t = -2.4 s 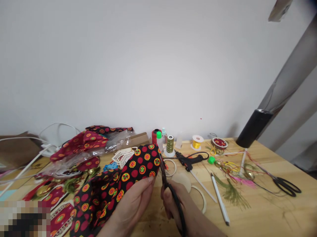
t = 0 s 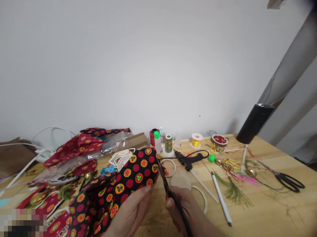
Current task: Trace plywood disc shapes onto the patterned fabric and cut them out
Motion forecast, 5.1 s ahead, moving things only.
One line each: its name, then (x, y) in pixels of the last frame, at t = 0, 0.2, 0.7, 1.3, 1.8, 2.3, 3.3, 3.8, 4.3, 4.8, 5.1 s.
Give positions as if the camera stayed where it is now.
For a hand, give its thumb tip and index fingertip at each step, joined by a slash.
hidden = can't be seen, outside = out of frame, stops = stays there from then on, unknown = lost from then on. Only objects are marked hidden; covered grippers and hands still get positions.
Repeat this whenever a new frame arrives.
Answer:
left hand: (151, 182)/(154, 164) (151, 183)/(154, 161) (148, 183)/(151, 163) (138, 181)/(145, 172) (135, 181)/(142, 176) (132, 196)/(139, 179) (145, 177)/(145, 163) (149, 180)/(152, 168) (150, 183)/(152, 168) (149, 184)/(152, 173) (149, 186)/(152, 179)
right hand: (164, 204)/(168, 212) (163, 204)/(168, 213) (169, 197)/(165, 204) (170, 198)/(164, 201) (169, 206)/(170, 221) (170, 209)/(170, 219) (170, 203)/(165, 210) (171, 203)/(166, 198) (170, 203)/(169, 212) (170, 207)/(172, 219) (169, 206)/(175, 218)

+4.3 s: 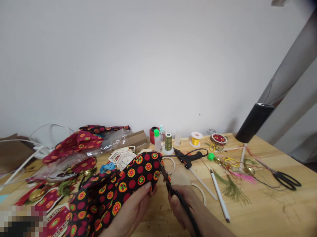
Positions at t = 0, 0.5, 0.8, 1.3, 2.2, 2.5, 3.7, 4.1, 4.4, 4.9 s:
left hand: (150, 180)/(152, 166) (148, 181)/(152, 170) (148, 183)/(152, 177) (150, 183)/(153, 179) (150, 187)/(151, 188) (150, 186)/(152, 186) (152, 188)/(151, 194) (154, 187)/(154, 184) (155, 186)/(156, 192) (155, 187)/(158, 189)
right hand: (170, 199)/(169, 209) (170, 203)/(171, 215) (169, 202)/(175, 214) (166, 204)/(177, 213) (168, 206)/(176, 212) (168, 204)/(179, 210) (169, 203)/(175, 211) (169, 203)/(173, 210) (168, 203)/(170, 207) (167, 203)/(170, 212)

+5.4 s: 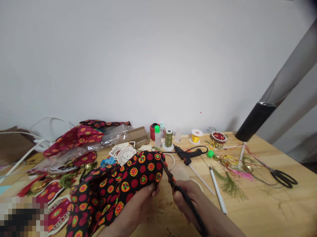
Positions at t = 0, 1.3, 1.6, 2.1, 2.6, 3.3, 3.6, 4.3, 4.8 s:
large black scissors: (176, 188) (181, 192) (181, 192) (179, 195) (178, 194) (178, 195) stops
left hand: (155, 182)/(156, 183) (149, 187)/(151, 187) (150, 185)/(155, 181) (145, 170)/(151, 162) (147, 175)/(150, 163) (147, 178)/(155, 169) (148, 179)/(157, 169) (149, 179)/(157, 172) (147, 179)/(156, 170)
right hand: (169, 196)/(173, 204) (172, 200)/(187, 208) (171, 204)/(187, 209) (169, 208)/(185, 211) (175, 206)/(183, 214) (174, 206)/(183, 212) (173, 204)/(181, 212) (175, 200)/(188, 211) (175, 203)/(188, 212)

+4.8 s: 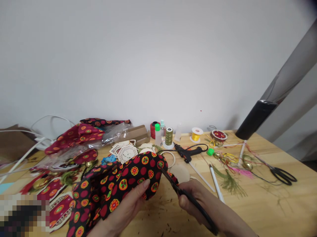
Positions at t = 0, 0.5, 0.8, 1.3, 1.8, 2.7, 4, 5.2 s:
black fabric with red and yellow circles: (117, 185) (117, 186) (117, 186) (117, 185) (120, 181) (124, 174) (124, 174) (127, 176)
large black scissors: (180, 192) (181, 193) (181, 194) (181, 192) (188, 187) (177, 186) (178, 191) (182, 185)
right hand: (175, 199)/(188, 208) (175, 204)/(189, 210) (173, 206)/(187, 211) (175, 201)/(187, 210) (187, 198)/(191, 204) (171, 195)/(180, 204) (175, 201)/(173, 203) (181, 195)/(180, 202)

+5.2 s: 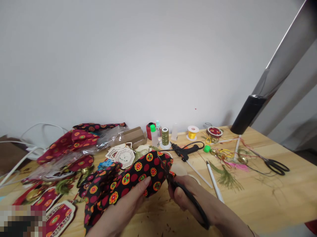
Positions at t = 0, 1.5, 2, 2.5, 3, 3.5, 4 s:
large black scissors: (177, 184) (180, 188) (179, 189) (179, 191) stops
right hand: (174, 195)/(176, 202) (173, 199)/(187, 204) (173, 200)/(187, 205) (171, 205)/(188, 206) (171, 203)/(186, 206) (174, 200)/(183, 207) (172, 203)/(183, 207)

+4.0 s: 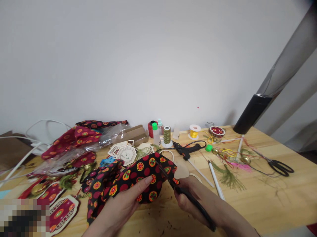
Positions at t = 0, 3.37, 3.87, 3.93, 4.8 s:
black fabric with red and yellow circles: (124, 180) hidden (126, 184) (126, 184) (131, 170)
large black scissors: (179, 190) (184, 193) (185, 195) (185, 195) (180, 183)
right hand: (174, 201)/(185, 205) (172, 207)/(189, 206) (173, 211)/(189, 208) (173, 212)/(190, 208) (171, 199)/(183, 200)

